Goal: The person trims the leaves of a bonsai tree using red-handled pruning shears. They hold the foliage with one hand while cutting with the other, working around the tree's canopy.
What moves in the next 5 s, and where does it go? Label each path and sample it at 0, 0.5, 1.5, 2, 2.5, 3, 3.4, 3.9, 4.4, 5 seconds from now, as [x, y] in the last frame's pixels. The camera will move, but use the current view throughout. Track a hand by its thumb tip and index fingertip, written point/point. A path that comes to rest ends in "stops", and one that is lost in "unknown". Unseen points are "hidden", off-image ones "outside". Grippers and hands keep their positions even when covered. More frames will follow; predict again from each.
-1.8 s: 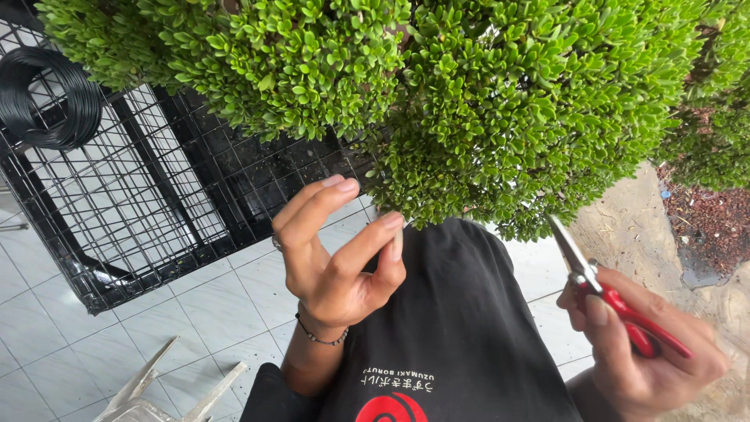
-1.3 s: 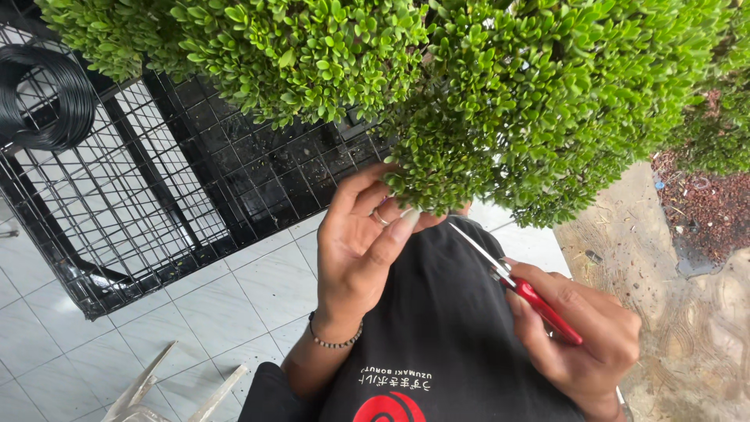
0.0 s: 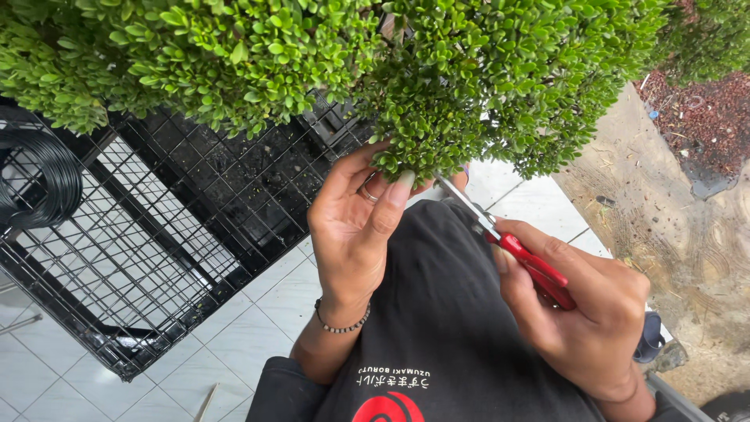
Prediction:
red-handled pruning shears: [511, 245] [515, 246] [512, 242] [530, 257] [515, 246] [511, 244] [512, 239] [510, 238] [517, 246] [531, 241]
left hand: [405, 185]/[392, 148] [414, 184]/[389, 149] [405, 180]/[389, 149] [446, 187]/[384, 127] [421, 157]/[392, 127] [419, 155]/[389, 126] [422, 155]/[390, 121] [414, 154]/[389, 124] [417, 156]/[389, 122] [418, 157]/[393, 117]
right hand: [506, 251]/[504, 231] [511, 252]/[507, 235] [501, 249]/[503, 228] [522, 266]/[531, 245] [512, 254]/[513, 233] [511, 253]/[507, 234] [508, 247]/[507, 229] [510, 249]/[506, 226] [512, 257]/[509, 233] [529, 257]/[525, 283]

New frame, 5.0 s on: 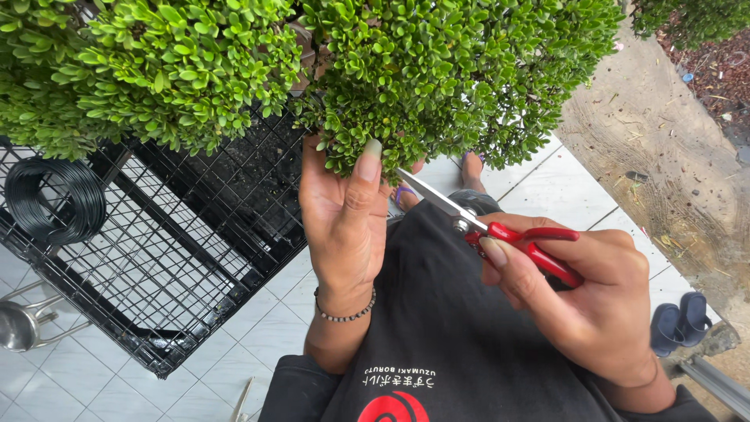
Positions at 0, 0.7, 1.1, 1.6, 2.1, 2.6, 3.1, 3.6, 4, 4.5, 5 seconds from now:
red-handled pruning shears: [496, 231] [496, 229] [491, 223] [510, 226] [494, 217] [515, 224] [502, 241] [507, 244] [542, 248] [549, 202] [580, 190]
left hand: [371, 154]/[347, 115] [372, 156]/[353, 125] [377, 156]/[354, 124] [375, 158]/[350, 124] [374, 158]/[348, 126] [366, 167]/[352, 139] [354, 206]/[344, 120] [347, 168]/[325, 116] [363, 179]/[313, 120] [354, 162]/[336, 130] [365, 156]/[341, 113]
right hand: [492, 247]/[493, 274] [493, 242]/[492, 278] [486, 234]/[486, 272] [510, 237]/[492, 247] [488, 230]/[481, 257] [509, 238]/[499, 250] [497, 255]/[501, 297] [497, 258]/[501, 230] [538, 263]/[523, 228] [544, 214]/[533, 191] [561, 197]/[551, 185]

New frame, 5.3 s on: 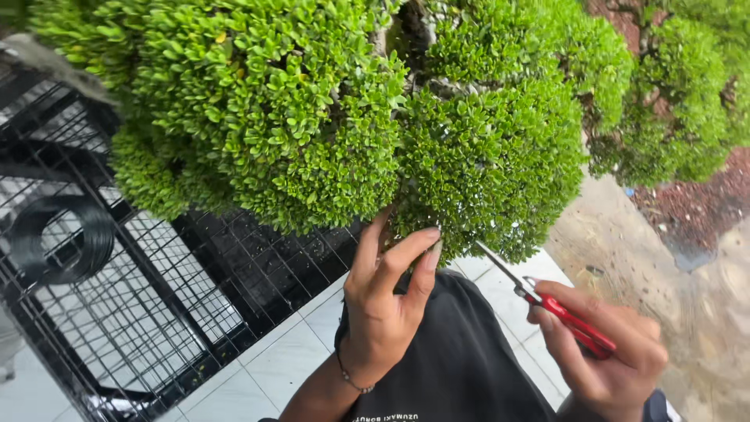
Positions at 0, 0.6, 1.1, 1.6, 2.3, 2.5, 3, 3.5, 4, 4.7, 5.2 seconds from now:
red-handled pruning shears: [550, 305] [584, 309] [552, 281] [551, 283] [542, 274] [543, 275] [539, 270] [539, 269] [543, 275] [622, 316] [652, 340]
left hand: [431, 254]/[431, 234] [413, 248]/[440, 239] [441, 247]/[436, 236] [433, 245]/[434, 233] [429, 253]/[436, 236] [435, 252]/[431, 235] [438, 243]/[434, 230] [441, 245]/[437, 232] [437, 254]/[432, 246] [333, 294]/[332, 291] [351, 265]/[334, 240]
right hand: [543, 309]/[546, 286] [580, 312]/[579, 291] [545, 290]/[536, 253] [549, 294]/[537, 256] [540, 286]/[527, 251] [540, 281]/[528, 252] [538, 279]/[522, 250] [541, 277]/[521, 249] [544, 281]/[524, 253] [626, 334]/[589, 286] [643, 353]/[615, 321]

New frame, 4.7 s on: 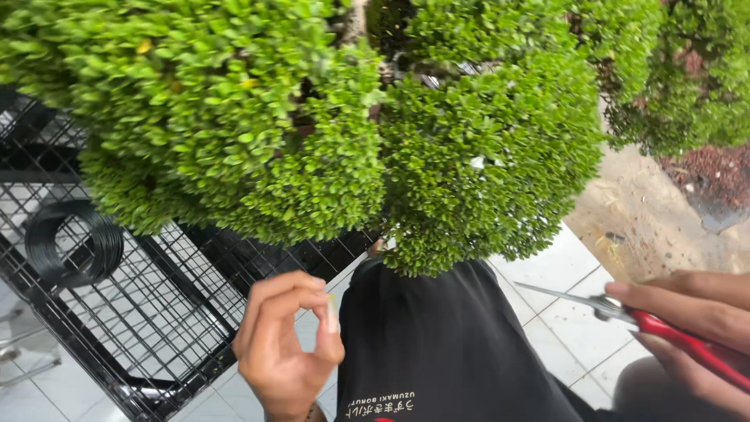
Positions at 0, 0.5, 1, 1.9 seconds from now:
red-handled pruning shears: [643, 321] [676, 338] [588, 391] [432, 328]
left hand: [325, 310]/[324, 306] [347, 270]/[327, 245] [358, 254]/[353, 234] [334, 232]/[329, 196]
right hand: [647, 341]/[606, 287] [666, 352]/[636, 315] [566, 396]/[553, 363] [428, 334]/[419, 328]

